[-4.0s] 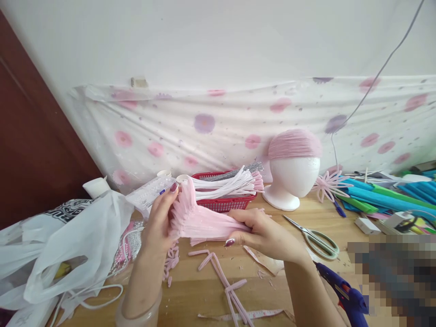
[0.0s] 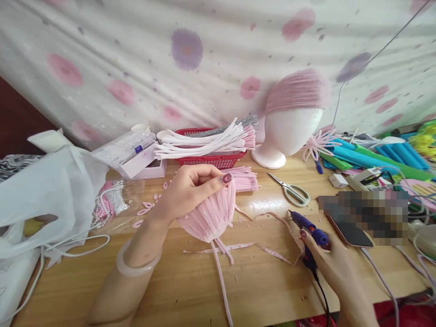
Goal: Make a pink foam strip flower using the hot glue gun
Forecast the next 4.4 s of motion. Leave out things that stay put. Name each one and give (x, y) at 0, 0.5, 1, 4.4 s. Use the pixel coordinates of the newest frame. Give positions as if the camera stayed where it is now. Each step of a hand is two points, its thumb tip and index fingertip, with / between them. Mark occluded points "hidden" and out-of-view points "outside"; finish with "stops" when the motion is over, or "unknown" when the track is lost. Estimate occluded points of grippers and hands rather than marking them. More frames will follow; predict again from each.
bundle of pink fuzzy strips: (210, 213) (220, 226) (250, 213) (219, 227)
left hand: (233, 178)/(226, 190) (241, 180)/(234, 199) (232, 201)/(226, 164) (238, 186)/(233, 192)
right hand: (305, 229)/(314, 236) (231, 269)/(238, 216) (255, 229)/(250, 246) unknown

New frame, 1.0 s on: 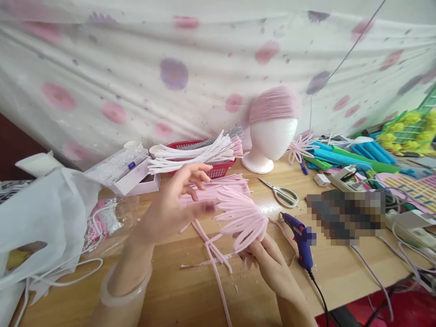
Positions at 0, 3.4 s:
bundle of pink fuzzy strips: (242, 218) (212, 234)
left hand: (220, 208)/(214, 174) (226, 194)/(223, 199)

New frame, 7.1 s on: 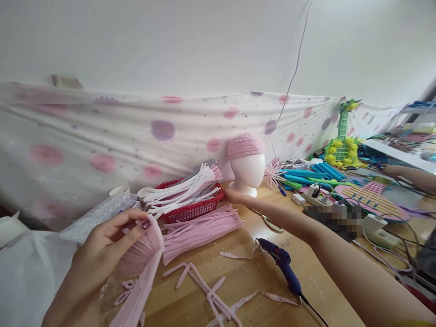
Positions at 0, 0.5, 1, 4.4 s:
blue hot glue gun: (281, 261) (281, 261) (281, 261) (293, 248)

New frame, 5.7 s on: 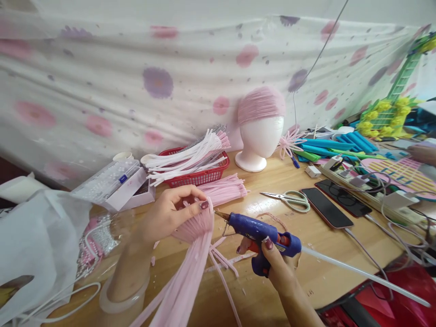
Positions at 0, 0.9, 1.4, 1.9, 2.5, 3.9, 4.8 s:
blue hot glue gun: (263, 236) (265, 239) (262, 241) (265, 247) (278, 226) (260, 244) (263, 255)
long translucent glue stick: (364, 275) (371, 284) (367, 285) (378, 292) outside (371, 281) (370, 284)
left hand: (207, 202)/(206, 205) (208, 203)/(206, 206) (206, 200)/(205, 202) (202, 197)/(200, 198) stops
right hand: (259, 235)/(243, 252) (261, 239)/(243, 253) (253, 244)/(250, 256) (257, 245)/(243, 256) (262, 223)/(264, 228) (256, 246)/(249, 265) (263, 262)/(244, 280)

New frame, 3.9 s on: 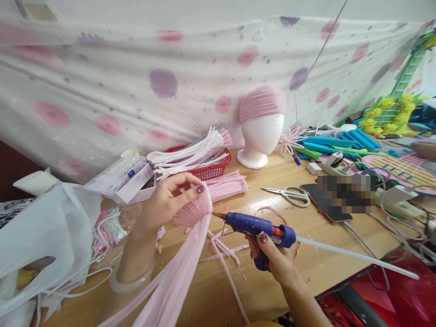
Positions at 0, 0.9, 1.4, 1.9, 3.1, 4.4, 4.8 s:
blue hot glue gun: (259, 230) (262, 239) (262, 240) (262, 239) (274, 229) (261, 232) (262, 234)
long translucent glue stick: (357, 256) (356, 258) (357, 259) (360, 260) (357, 242) (362, 256) (357, 253)
right hand: (255, 230)/(249, 249) (262, 243)/(245, 262) (260, 247)/(253, 265) (258, 240)/(243, 256) (276, 224)/(255, 239) (257, 232)/(249, 254) (260, 236)/(244, 257)

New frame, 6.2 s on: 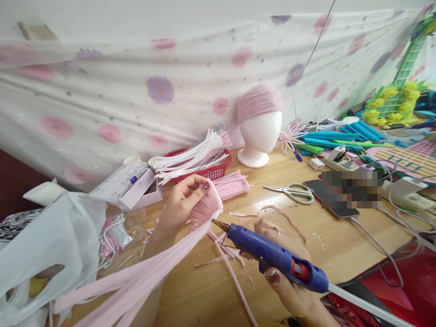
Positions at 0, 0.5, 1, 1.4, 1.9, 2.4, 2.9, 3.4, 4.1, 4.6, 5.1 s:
bundle of pink fuzzy strips: (204, 221) (204, 219) (200, 227) (203, 231) (203, 233) (210, 233) (213, 230) (212, 228) (211, 225) (212, 218) (213, 222)
blue hot glue gun: (274, 256) (281, 246) (277, 233) (279, 231) (277, 226) (278, 233) (279, 235) (280, 249) (283, 273) (294, 269) hidden
long translucent glue stick: (368, 307) (377, 298) (360, 244) (367, 244) (370, 240) (369, 248) (371, 254) (367, 282) outside (388, 324) hidden
left hand: (212, 183)/(209, 188) (211, 184)/(207, 188) (227, 194)/(220, 201) (230, 199)/(224, 205) (229, 200)/(224, 203) (220, 188)/(217, 192) (219, 186)/(215, 190) (216, 184)/(213, 186) (216, 182)/(211, 185) (221, 183)/(214, 185) (222, 184)/(216, 189)
right hand: (271, 273)/(255, 266) (279, 260)/(256, 257) (288, 232)/(248, 240) (288, 233)/(253, 247) (285, 224)/(258, 239) (287, 232)/(250, 241) (285, 233)/(250, 239) unknown

